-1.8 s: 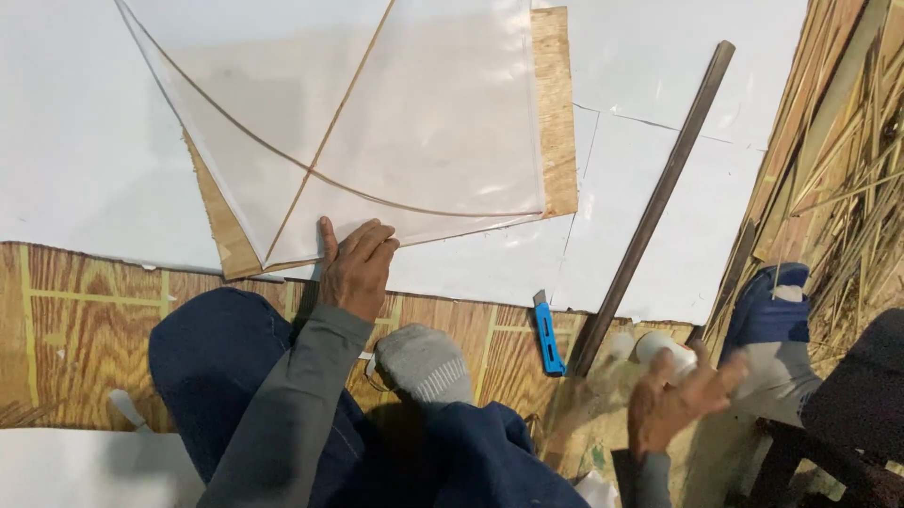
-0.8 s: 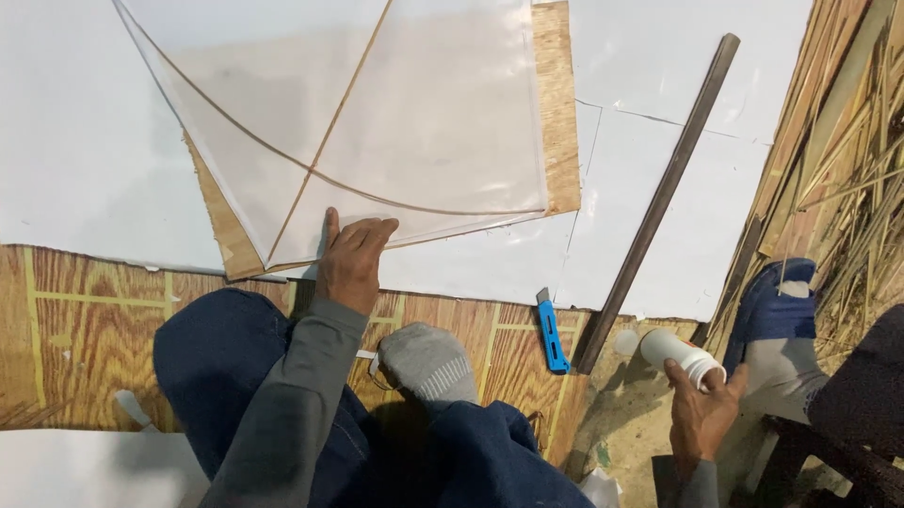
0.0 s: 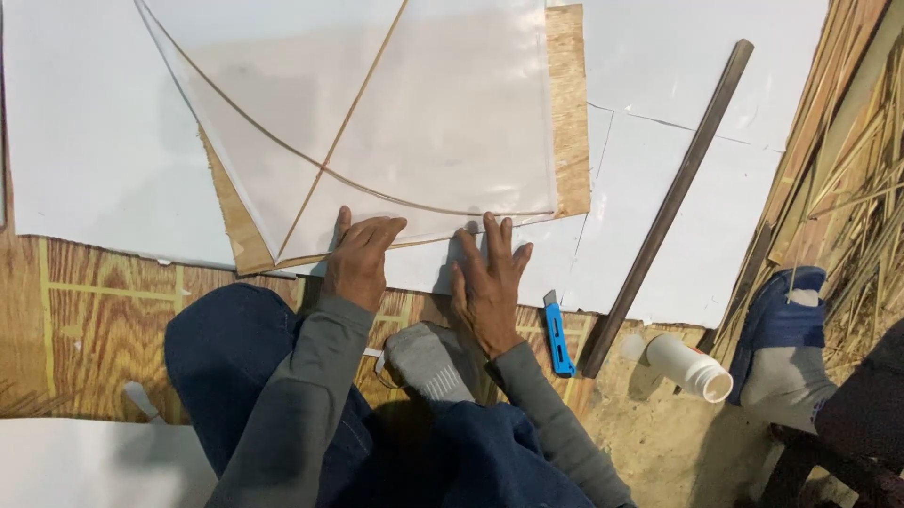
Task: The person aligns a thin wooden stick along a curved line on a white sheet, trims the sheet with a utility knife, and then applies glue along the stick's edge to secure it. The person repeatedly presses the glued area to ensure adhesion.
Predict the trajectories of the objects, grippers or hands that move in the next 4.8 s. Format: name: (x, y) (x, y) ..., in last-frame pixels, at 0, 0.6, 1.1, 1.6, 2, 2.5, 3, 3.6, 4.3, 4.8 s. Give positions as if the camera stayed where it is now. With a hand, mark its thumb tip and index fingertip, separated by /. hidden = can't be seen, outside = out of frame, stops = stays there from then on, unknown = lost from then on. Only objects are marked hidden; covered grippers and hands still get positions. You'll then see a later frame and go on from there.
left hand: (387, 245)/(402, 220) (386, 240)/(397, 221) (385, 243)/(402, 220) (383, 245)/(391, 216) (380, 249)/(399, 224) (380, 248)/(399, 223) (383, 242)/(367, 194) (377, 247)/(399, 222) stops
right hand: (458, 264)/(458, 232) (460, 263)/(468, 226) (396, 281)/(396, 244) (400, 276)/(394, 241) (500, 255)/(509, 221) (434, 267)/(437, 233) (399, 277)/(396, 243) (512, 252)/(521, 218) (386, 284)/(380, 251) (550, 266)/(556, 230)

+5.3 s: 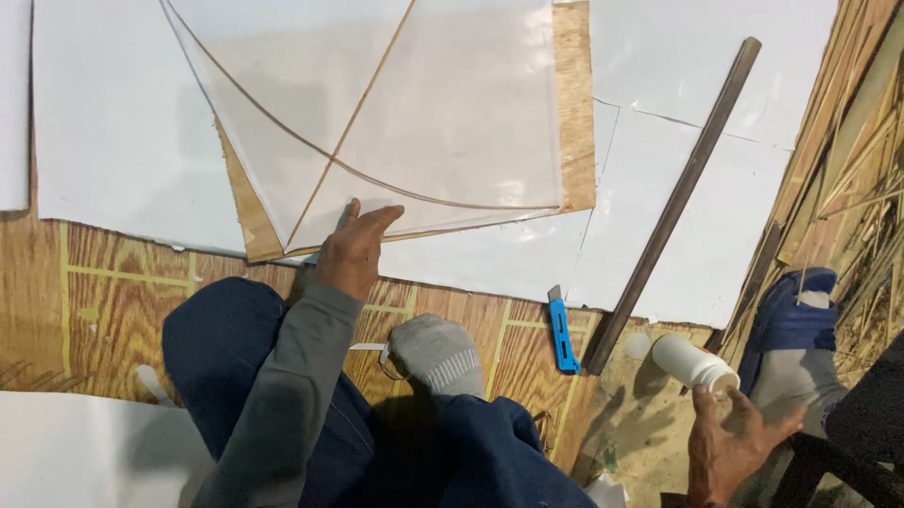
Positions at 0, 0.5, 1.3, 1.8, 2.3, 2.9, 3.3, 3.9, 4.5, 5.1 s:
left hand: (383, 232)/(395, 209) (313, 241)/(321, 191) (311, 246)/(319, 192) (324, 243)/(324, 192) stops
right hand: (703, 384)/(724, 393) (682, 366)/(770, 371) (642, 351)/(663, 331) (387, 271)/(380, 232) (360, 276)/(340, 239) (408, 263)/(406, 227) (387, 269)/(386, 230) (456, 256)/(461, 221) (402, 265)/(402, 226) (355, 273)/(350, 232)

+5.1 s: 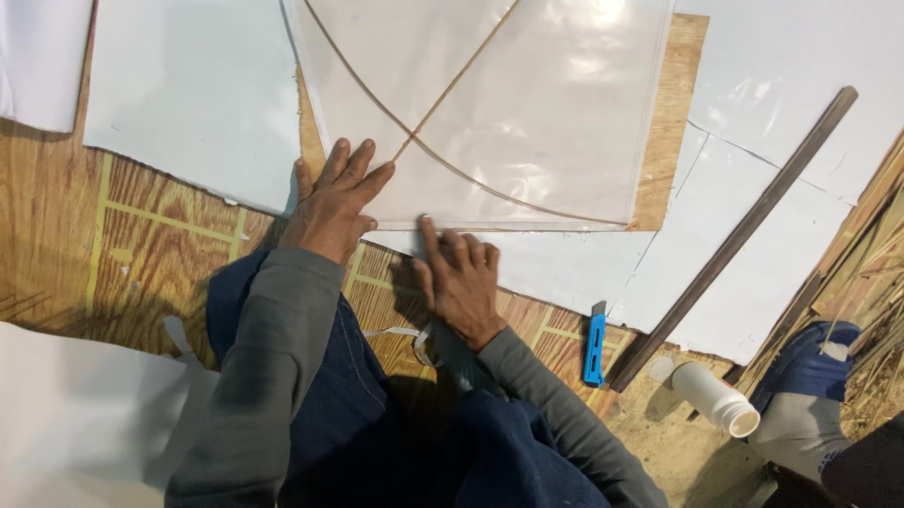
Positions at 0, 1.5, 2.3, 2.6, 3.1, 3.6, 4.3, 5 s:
left hand: (378, 224)/(393, 170) (378, 222)/(391, 170) (374, 224)/(394, 170) (377, 222)/(392, 169) (365, 211)/(392, 168) (354, 211)/(391, 170) (353, 206)/(361, 142) (353, 204)/(351, 137)
right hand: (416, 262)/(419, 220) (442, 266)/(448, 224) (552, 259)/(569, 227) (497, 258)/(512, 220) (375, 272)/(374, 228) (629, 316)/(656, 304) (704, 406)/(776, 431) (713, 435)/(722, 399)

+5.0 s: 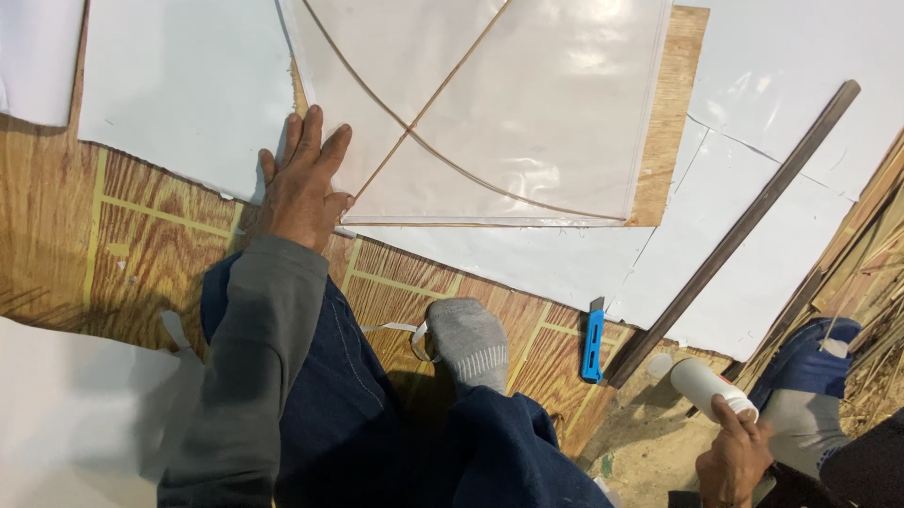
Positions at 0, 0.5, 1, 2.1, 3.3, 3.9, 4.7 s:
right hand: (712, 429)/(721, 393) (722, 390)/(731, 419) (736, 414)/(789, 441) (366, 244)/(347, 222) (395, 256)/(393, 222) (362, 254)/(360, 227) (382, 250)/(383, 227)

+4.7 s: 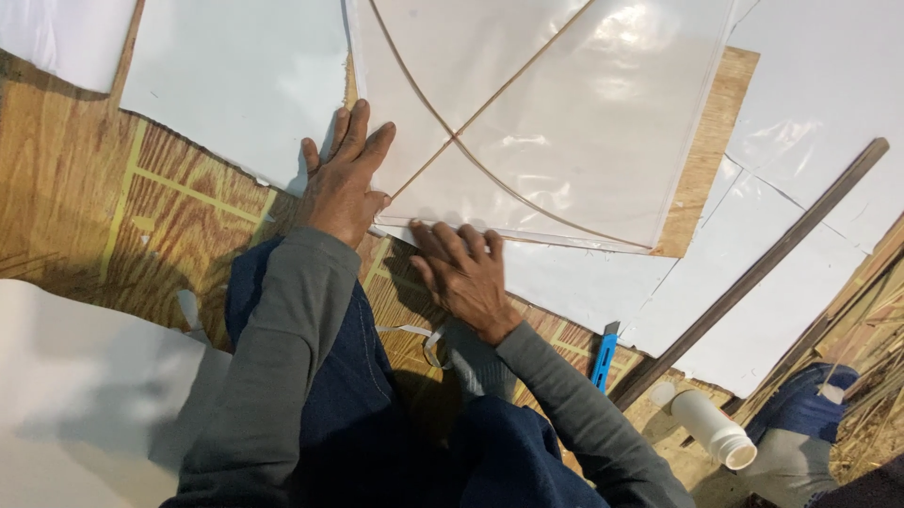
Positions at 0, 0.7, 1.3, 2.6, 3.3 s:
right hand: (415, 256)/(419, 233) (434, 257)/(435, 227) (453, 262)/(455, 234) (407, 282)/(410, 261) (405, 267)/(402, 237)

